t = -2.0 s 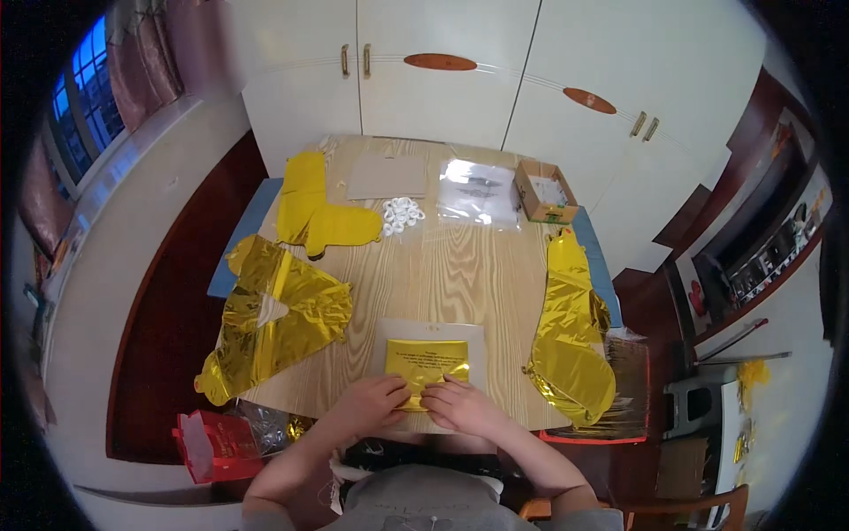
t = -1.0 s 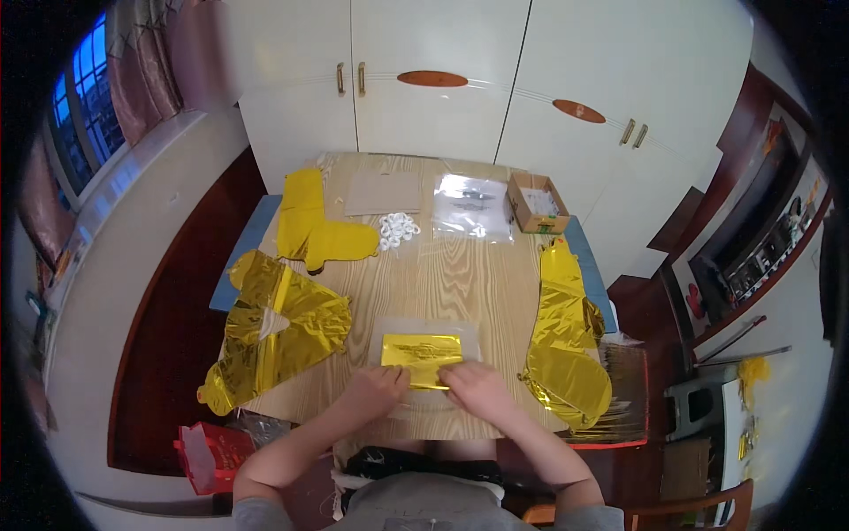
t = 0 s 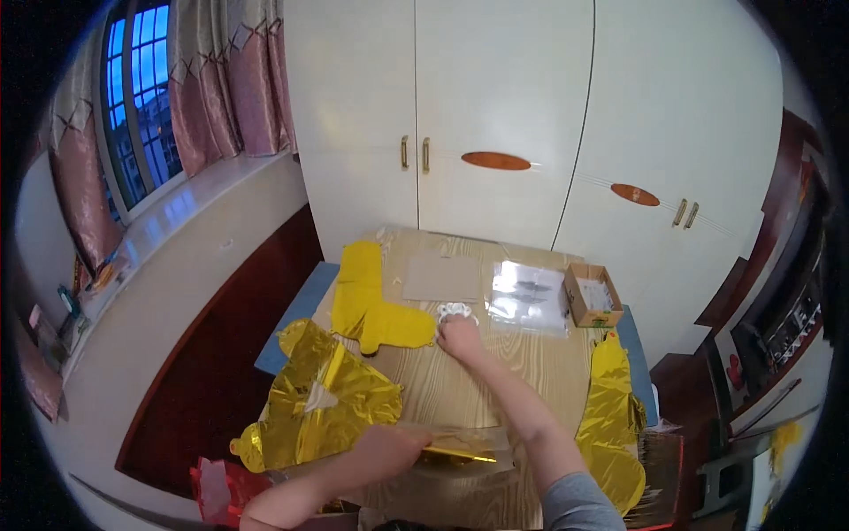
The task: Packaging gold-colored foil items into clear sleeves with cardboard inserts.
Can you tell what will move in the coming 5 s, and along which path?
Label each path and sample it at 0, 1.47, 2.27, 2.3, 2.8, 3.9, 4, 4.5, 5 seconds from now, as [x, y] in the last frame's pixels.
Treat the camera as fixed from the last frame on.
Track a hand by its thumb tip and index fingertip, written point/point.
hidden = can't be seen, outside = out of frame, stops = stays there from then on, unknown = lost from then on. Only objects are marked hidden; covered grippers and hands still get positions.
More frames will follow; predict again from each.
left hand: [419, 448]/[429, 438] [431, 475]/[430, 468] [468, 485]/[477, 460] [471, 487]/[481, 459] [471, 495]/[483, 463] [466, 485]/[481, 461] stops
right hand: [443, 336]/[446, 333] [485, 430]/[477, 423] [503, 398]/[503, 390] [506, 408]/[505, 400] outside/[500, 522] [509, 513]/[503, 500] [505, 511]/[503, 497] [505, 497]/[501, 484] [504, 493]/[500, 482]

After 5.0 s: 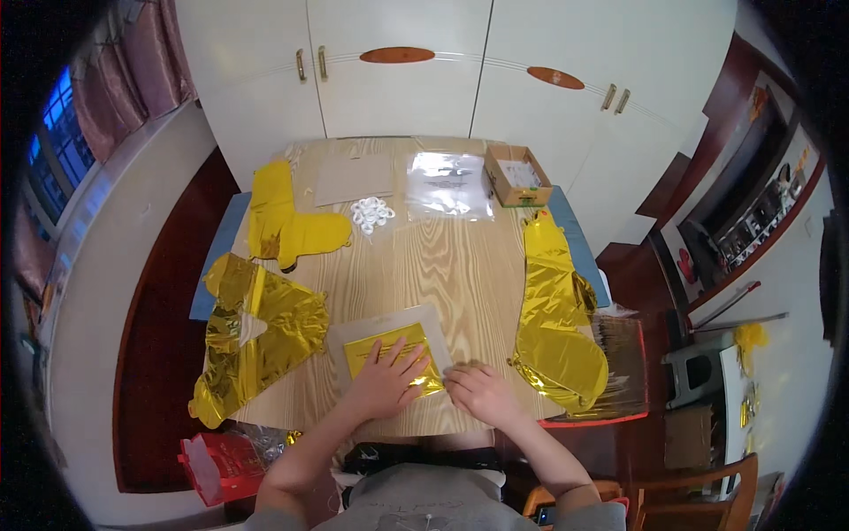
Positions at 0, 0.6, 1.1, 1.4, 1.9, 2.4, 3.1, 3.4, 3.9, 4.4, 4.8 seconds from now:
left hand: [419, 390]/[424, 358] [393, 411]/[389, 388] [396, 410]/[389, 386] [396, 410]/[389, 386] [386, 411]/[381, 390] [353, 435]/[359, 415] stops
right hand: [457, 392]/[450, 381] [433, 341]/[427, 329] [430, 327]/[425, 316] [430, 327]/[426, 317] [435, 334]/[433, 326] [391, 449]/[379, 432] [390, 418]/[385, 407] [385, 417]/[381, 406] [380, 418]/[374, 405] [376, 430]/[371, 419] [375, 434]/[370, 424]

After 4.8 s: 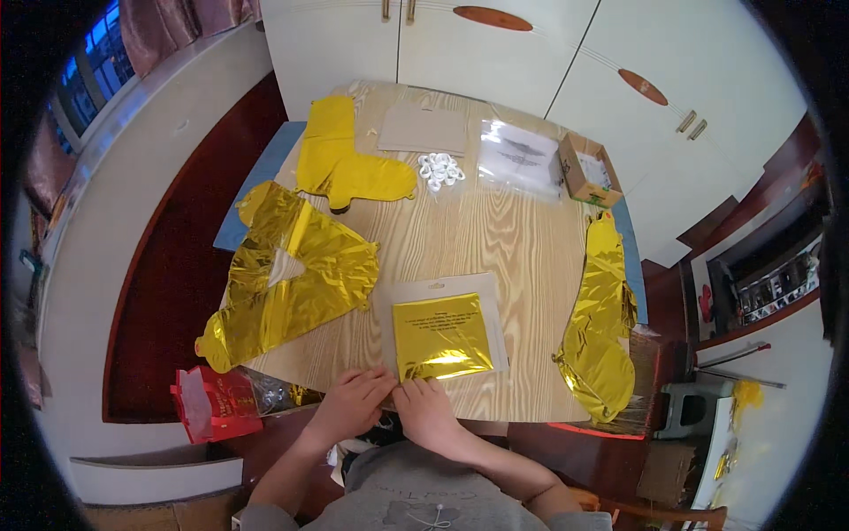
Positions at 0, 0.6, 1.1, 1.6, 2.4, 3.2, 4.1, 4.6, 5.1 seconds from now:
clear sleeve with folded gold foil and cardboard insert: [442, 333] [450, 351] [454, 357] [454, 360] [457, 357] [455, 355] [455, 355] [446, 355] [446, 355]
left hand: [379, 404]/[394, 381] [389, 411]/[395, 395] [389, 411]/[397, 394] [391, 406]/[394, 396] [393, 389]/[388, 392] [388, 385]/[386, 382] [404, 413]/[409, 389] [438, 465]/[444, 437] [393, 459]/[397, 433]
right hand: [401, 406]/[398, 394] [609, 397]/[605, 402] [500, 429]/[508, 402] [503, 418]/[509, 410] [501, 402]/[509, 406] [501, 397]/[511, 387] [501, 400]/[510, 394] [448, 465]/[456, 471] [389, 447]/[400, 457]

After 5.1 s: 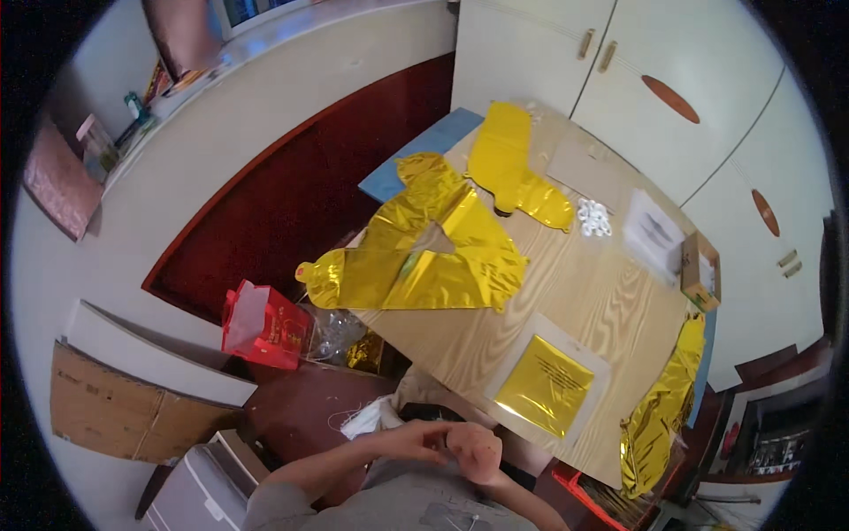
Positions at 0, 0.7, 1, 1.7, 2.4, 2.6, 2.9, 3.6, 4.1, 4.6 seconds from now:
clear sleeve with folded gold foil and cardboard insert: [547, 382] [547, 382] [547, 382] [547, 382] [547, 382] [543, 377] [547, 378] [576, 379] [585, 380] [589, 372]
thin clear adhesive backing strip: hidden [401, 408] [342, 365] hidden hidden hidden hidden hidden hidden hidden
left hand: [446, 456]/[461, 435] [406, 419]/[408, 419] [330, 365]/[332, 363] [327, 330]/[325, 326] [300, 314]/[303, 316] [296, 309]/[299, 311] [282, 307]/[286, 304] [504, 362]/[520, 312] [539, 360]/[550, 346] [553, 340]/[560, 325]
right hand: [472, 444]/[467, 457] [412, 407]/[409, 414] [423, 406]/[416, 399] [476, 441]/[475, 436] [594, 397]/[602, 381] [586, 375]/[604, 346] [597, 377]/[606, 363] [618, 399]/[620, 389] [603, 405]/[636, 376] [620, 380]/[635, 370]

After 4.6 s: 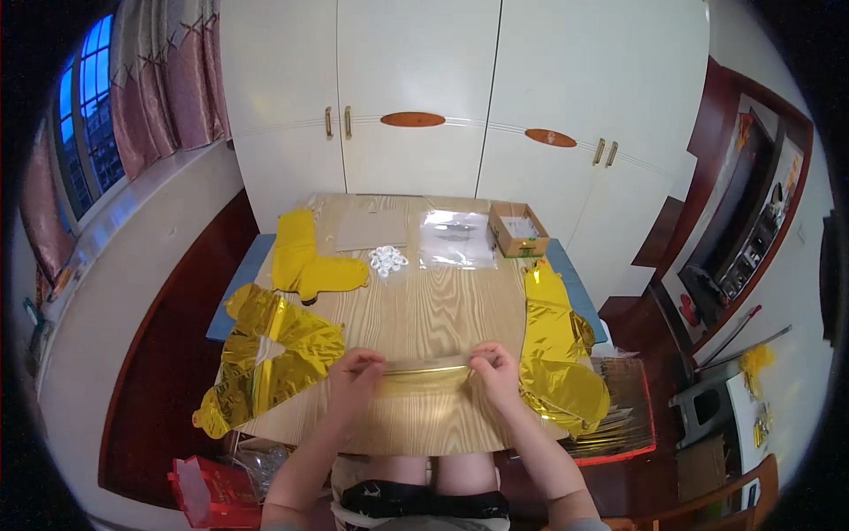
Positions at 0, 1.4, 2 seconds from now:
clear sleeve with folded gold foil and cardboard insert: [426, 373] [419, 390] [412, 427]
left hand: [380, 369]/[376, 355] [423, 394]/[408, 361] [395, 432]/[370, 379]
right hand: [466, 360]/[474, 344] [428, 401]/[433, 368] [424, 444]/[433, 400]

